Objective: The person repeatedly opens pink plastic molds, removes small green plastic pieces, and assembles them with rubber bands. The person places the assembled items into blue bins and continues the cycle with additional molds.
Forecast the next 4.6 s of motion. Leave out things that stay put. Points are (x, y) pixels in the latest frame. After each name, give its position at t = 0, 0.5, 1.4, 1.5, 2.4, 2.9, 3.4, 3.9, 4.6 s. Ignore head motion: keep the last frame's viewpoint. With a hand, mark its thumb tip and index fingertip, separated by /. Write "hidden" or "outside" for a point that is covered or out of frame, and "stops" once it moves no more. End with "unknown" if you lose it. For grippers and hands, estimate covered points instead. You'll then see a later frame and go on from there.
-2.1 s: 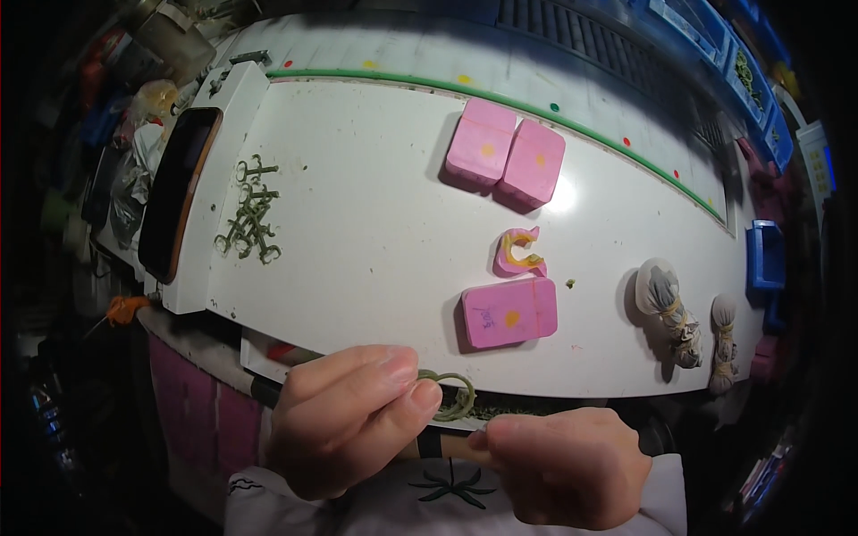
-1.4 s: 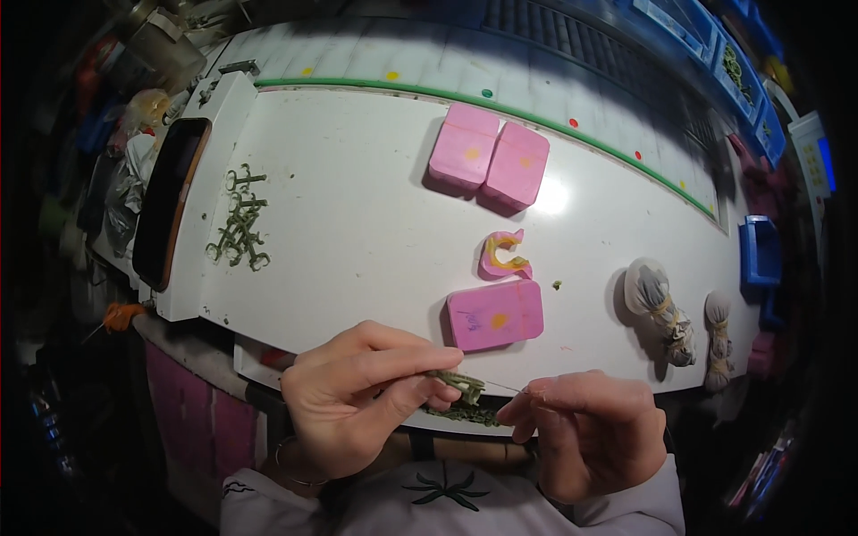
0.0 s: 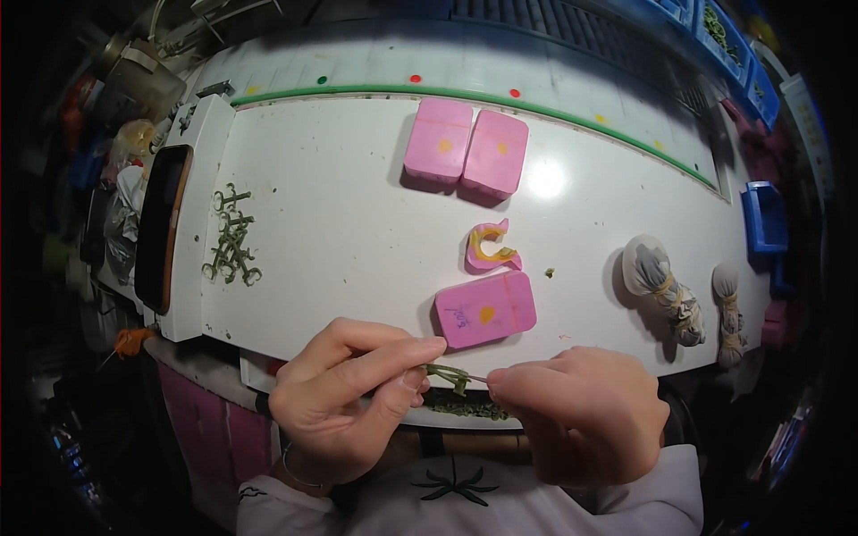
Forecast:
green wax ring piece: (446, 375) (453, 369) (447, 338) (445, 350) (426, 347) (468, 406) (474, 409) (482, 407) (473, 406)
thin metal blade tool: (481, 381) (479, 363) (489, 370) (487, 373) (499, 380) (517, 393) hidden hidden hidden
left hand: (407, 369)/(432, 338) (413, 364)/(437, 354) (418, 344)/(432, 315) (410, 352)/(424, 325) (408, 373)/(390, 325) (434, 400)/(429, 400) (461, 405)/(427, 407) (446, 400)/(443, 407) (439, 396)/(435, 405)
right hand: (514, 385)/(505, 377) (516, 376)/(500, 354) (511, 373)/(507, 358) (510, 378)/(506, 362) (527, 391)/(525, 371) (544, 388)/(545, 375) (536, 396)/(541, 378) (543, 401)/(551, 385) (523, 408)/(527, 396)

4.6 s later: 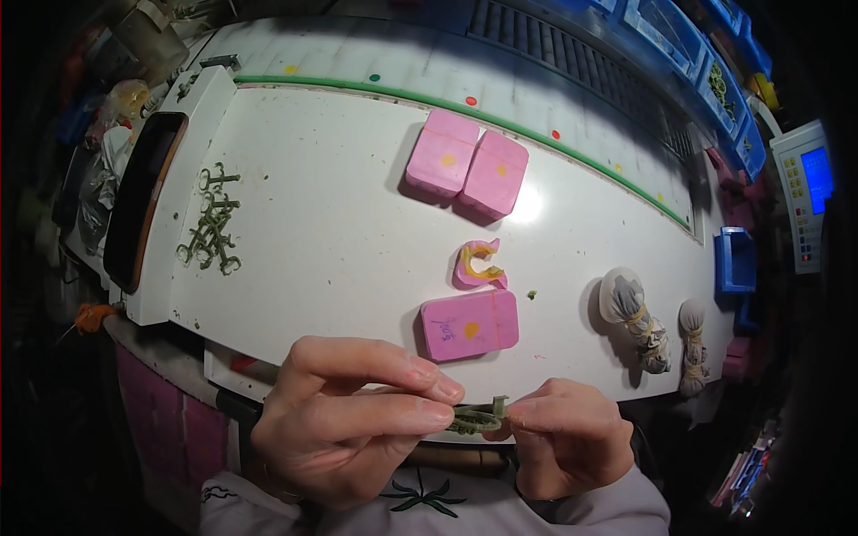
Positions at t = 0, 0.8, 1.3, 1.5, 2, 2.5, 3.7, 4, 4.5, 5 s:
green wax ring piece: (476, 417) (310, 312) (337, 363) (372, 329) (612, 240) hidden hidden hidden hidden hidden
pink rectangular mold with blue writing: (469, 324) (469, 324) (469, 324) (469, 324) (474, 320) (448, 302) (488, 371) (502, 338) (502, 329) (526, 305)
pink and yellow C-shaped mold insert: (477, 265) (477, 265) (477, 265) (477, 265) (482, 270) (495, 269) (497, 332) (516, 305) hidden hidden
large tied cloth powder pouch: (634, 318) (634, 318) (634, 318) (634, 318) (634, 318) (634, 318) (634, 318) (620, 315) (586, 305) (599, 298)
left hand: (438, 406)/(442, 415) (302, 331)/(281, 287) (309, 363)/(297, 342) (355, 339)/(343, 312) (489, 355)/(502, 287) (456, 327)/(449, 279) (481, 270)/(523, 259) (502, 244)/(521, 249) (501, 224)/(514, 228) (532, 237)/(528, 204)
right hand: (514, 421)/(521, 409) (339, 415)/(340, 412) (324, 405)/(319, 395) (380, 430)/(369, 408) (621, 245)/(606, 246) (524, 291)/(519, 249) (589, 283)/(600, 229) (614, 351)/(636, 280) (578, 335)/(581, 282) (597, 342)/(624, 263)

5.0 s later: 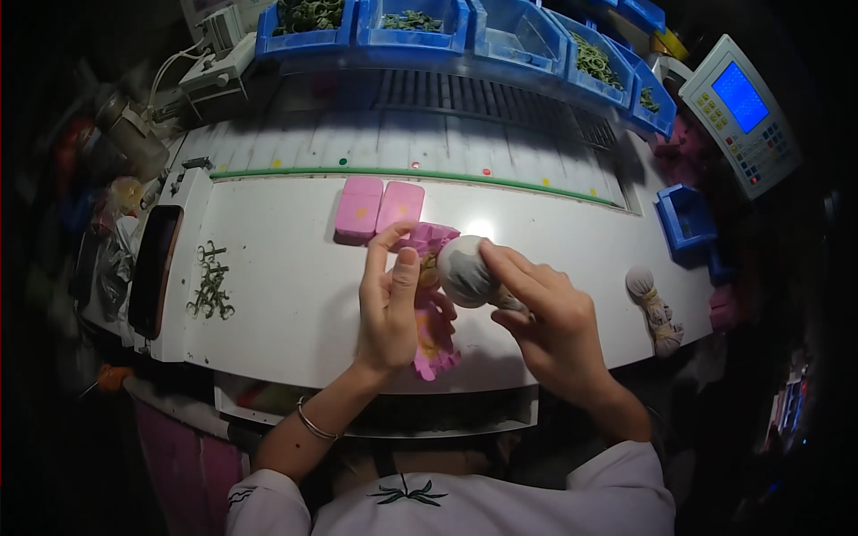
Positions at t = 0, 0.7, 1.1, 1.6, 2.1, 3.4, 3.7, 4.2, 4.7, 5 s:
pink rectangular mold with blue writing: (432, 301) (346, 237) (309, 267) stops
pink and yellow C-shaped mold insert: hidden (406, 283) (412, 283) (415, 318) (424, 323) (419, 314) (420, 314) (424, 345) (427, 377) (412, 352)
large tied cloth powder pouch: (492, 283) (518, 284) (531, 295) (531, 295) (531, 295) (466, 318) (468, 317) (453, 313) (457, 321) (485, 306)
left hand: (406, 248)/(419, 229) (345, 233)/(321, 211) (399, 272)/(404, 243) (404, 351)/(402, 340) (424, 359)/(417, 325) (427, 350)/(402, 283) (422, 344)/(416, 326) (408, 349)/(407, 335) (429, 380)/(430, 367) (413, 367)/(415, 355)
right hand: (508, 320)/(487, 247) (522, 321)/(505, 263) (419, 324)/(423, 317) (418, 318)/(426, 308) (428, 317)/(436, 309) (475, 341)/(441, 295) (488, 344)/(457, 286) (472, 345)/(427, 290) (464, 344)/(434, 297) (486, 334)/(467, 285)

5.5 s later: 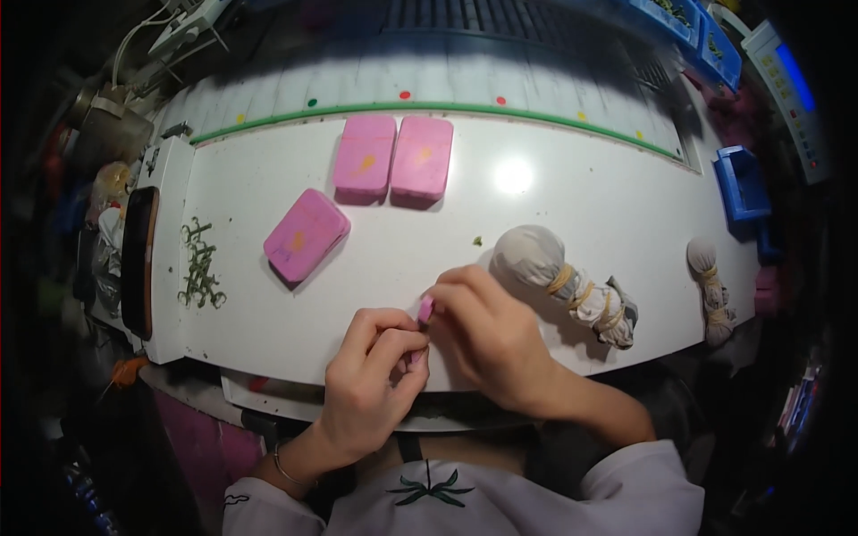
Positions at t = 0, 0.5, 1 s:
pink and yellow C-shaped mold insert: (424, 327) (434, 311) (431, 282)
left hand: (421, 353)/(423, 338) (435, 350)/(427, 344) (429, 347)/(443, 289)
right hand: (441, 323)/(437, 303) (441, 309)/(448, 295) (439, 304)/(448, 294)

